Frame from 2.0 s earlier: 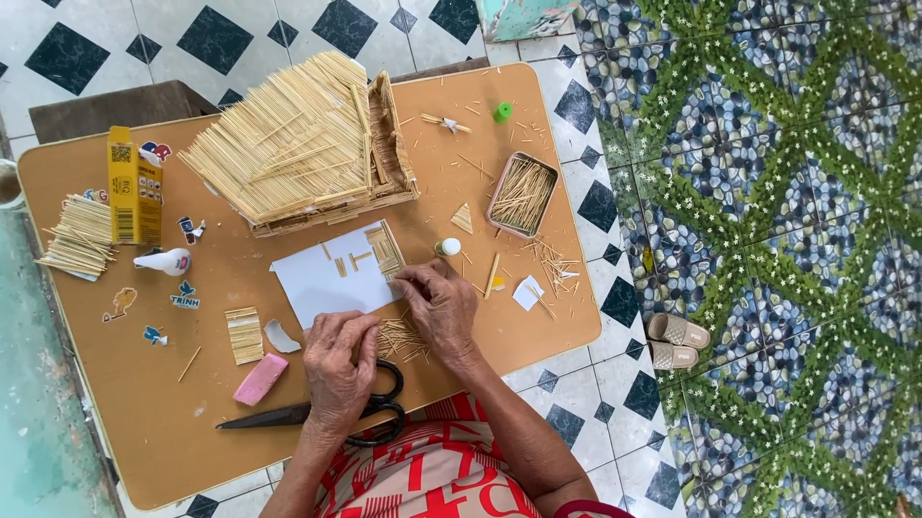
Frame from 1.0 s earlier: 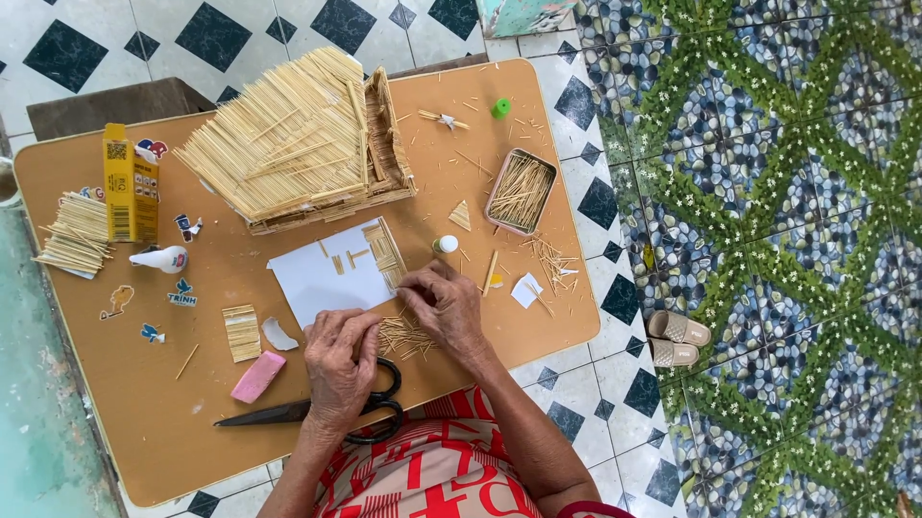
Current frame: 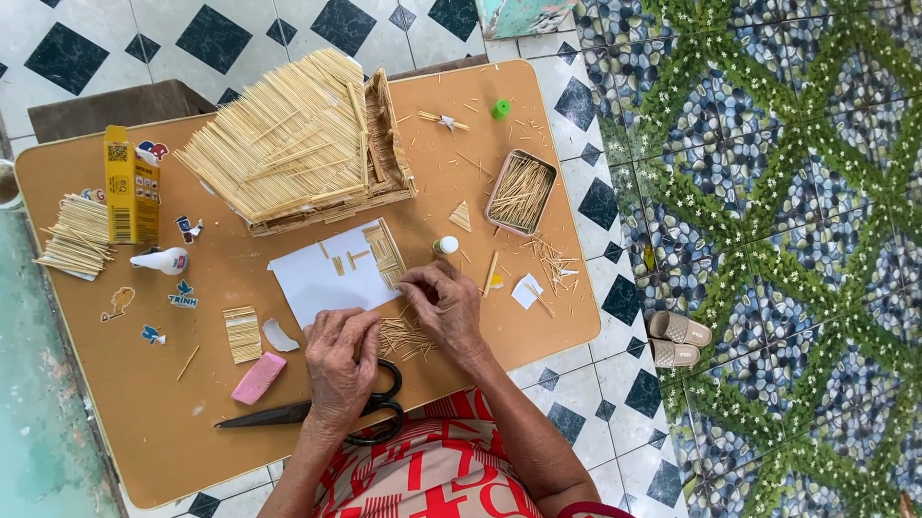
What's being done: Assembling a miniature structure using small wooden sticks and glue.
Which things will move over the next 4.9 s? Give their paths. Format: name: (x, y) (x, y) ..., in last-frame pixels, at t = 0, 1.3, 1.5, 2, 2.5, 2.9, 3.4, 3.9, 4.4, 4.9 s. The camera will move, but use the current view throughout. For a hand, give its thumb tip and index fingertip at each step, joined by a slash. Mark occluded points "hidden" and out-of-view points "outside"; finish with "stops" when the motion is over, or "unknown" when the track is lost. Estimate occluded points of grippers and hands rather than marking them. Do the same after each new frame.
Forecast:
left hand: (377, 321)/(377, 314) (367, 304)/(377, 293) (366, 305)/(378, 293) (366, 298)/(373, 286) (376, 315)/(384, 308) stops

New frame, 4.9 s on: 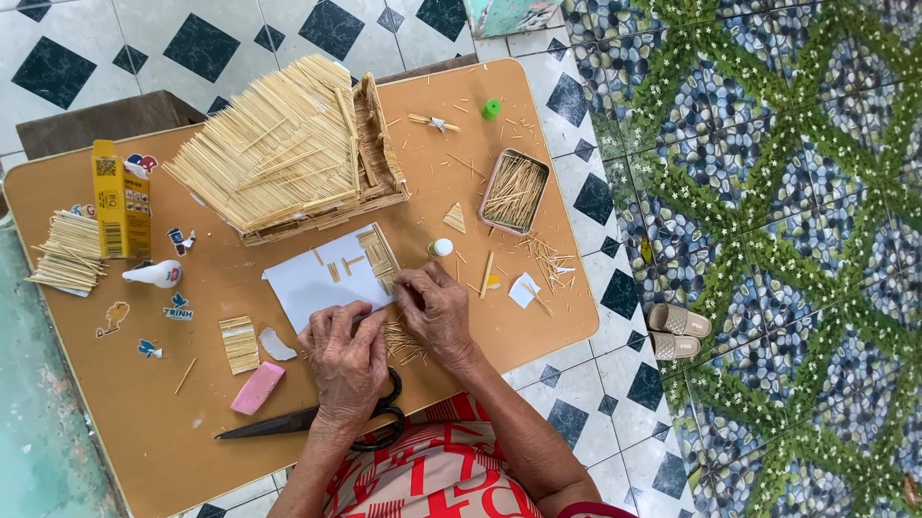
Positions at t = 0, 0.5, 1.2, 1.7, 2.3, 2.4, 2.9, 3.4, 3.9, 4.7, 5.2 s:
left hand: (378, 321)/(386, 312) (379, 322)/(385, 313) (379, 324)/(385, 316) (379, 324)/(385, 317) (381, 325)/(385, 317) (379, 325)/(385, 316) (374, 320)/(380, 311) (378, 320)/(386, 311) (377, 321)/(385, 314) (382, 308)/(394, 291) (375, 299)/(390, 292)
right hand: (398, 283)/(398, 276) (395, 285)/(395, 280) (399, 283)/(397, 280) (400, 284)/(399, 281) (396, 285)/(396, 281) (398, 285)/(396, 281) (417, 291)/(423, 291) (403, 289)/(408, 286) (420, 292)/(424, 290) (429, 313)/(435, 311) (430, 315)/(436, 316)

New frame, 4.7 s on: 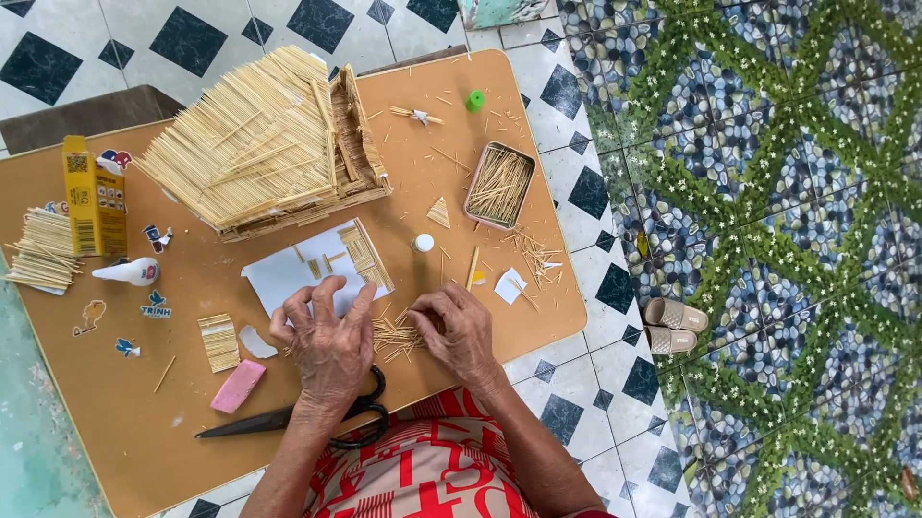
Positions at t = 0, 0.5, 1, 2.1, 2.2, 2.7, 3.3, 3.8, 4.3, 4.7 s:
left hand: (360, 305)/(371, 288) (354, 296)/(368, 288) (344, 302)/(362, 290) (349, 338)/(362, 314) (349, 339)/(363, 315) (340, 339)/(354, 319) stops
right hand: (410, 309)/(415, 308) (410, 312)/(416, 312) (405, 309)/(405, 307) (388, 289)/(371, 285) (386, 290)/(369, 286) (376, 292)/(367, 287) (380, 292)/(370, 286) (388, 294)/(371, 286) stops

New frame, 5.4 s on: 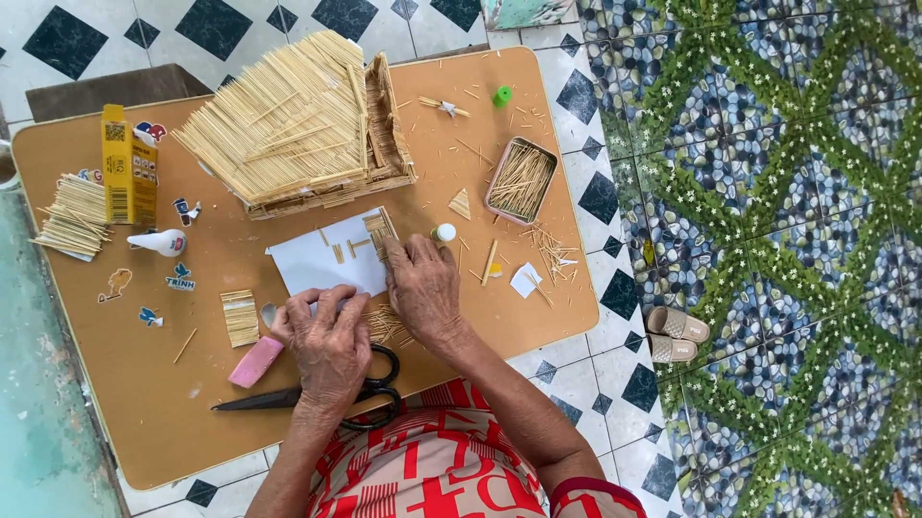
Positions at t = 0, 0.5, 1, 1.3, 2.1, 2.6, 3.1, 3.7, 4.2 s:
left hand: (351, 314)/(367, 302) (353, 315)/(368, 305) (351, 317)/(367, 305) (349, 318)/(365, 306) (365, 315)/(385, 302) (356, 331)/(372, 313) (339, 315)/(351, 296) (347, 286)/(351, 267) (348, 304)/(353, 297)
right hand: (395, 263)/(387, 242) (390, 266)/(384, 239) (389, 269)/(378, 243) (399, 267)/(385, 244) (448, 277)/(447, 274) (415, 281)/(419, 275) (405, 278)/(419, 277) (432, 280)/(436, 276) (428, 256)/(463, 209)

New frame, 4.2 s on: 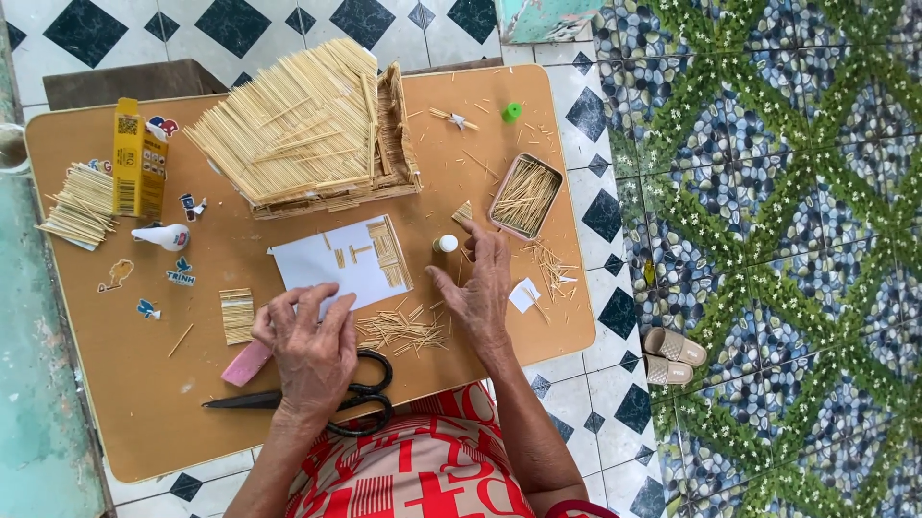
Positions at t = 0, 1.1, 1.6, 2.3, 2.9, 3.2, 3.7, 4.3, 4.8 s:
green and white glue stick: (445, 245) (450, 275) (426, 304) (391, 338) (375, 339) stops
left hand: (346, 308)/(352, 302) (371, 327)/(372, 311) (380, 336)/(382, 321) (397, 352)/(379, 327) (384, 348)/(375, 323) (380, 348)/(369, 325) (385, 347)/(376, 323) stops
right hand: (429, 265)/(467, 221) (439, 283)/(449, 267) (427, 310)/(435, 293) (411, 339)/(393, 325) (402, 359)/(394, 339) (398, 361)/(394, 346) (403, 359)/(397, 347) (406, 357)/(396, 351) (411, 347)/(394, 351)

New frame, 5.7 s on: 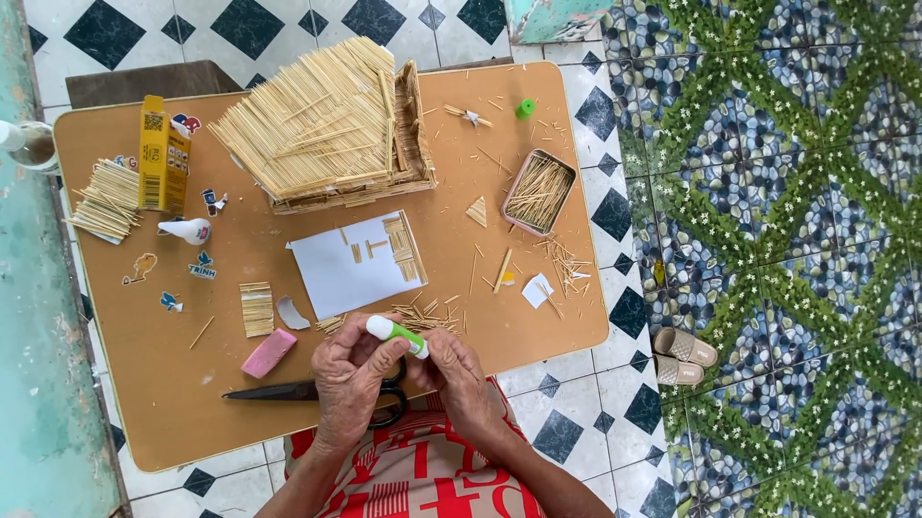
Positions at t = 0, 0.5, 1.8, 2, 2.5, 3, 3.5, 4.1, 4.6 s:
green and white glue stick: (398, 337) (394, 334) (393, 333) (397, 335) (399, 335) (397, 343) (451, 326) (434, 234) (383, 226)
left hand: (407, 343)/(396, 322) (405, 341)/(394, 324) (401, 339)/(391, 318) (407, 343)/(397, 322) (409, 342)/(396, 324) (398, 349)/(394, 327) (431, 363)/(420, 325) (398, 328)/(389, 298) (403, 328)/(393, 292)
right hand: (433, 341)/(411, 347) (425, 349)/(407, 351) (435, 343)/(415, 336) (428, 342)/(417, 340) (423, 349)/(420, 341) (415, 372)/(411, 337) (461, 346)/(464, 316) (430, 246)/(432, 219) (370, 240)/(371, 210)

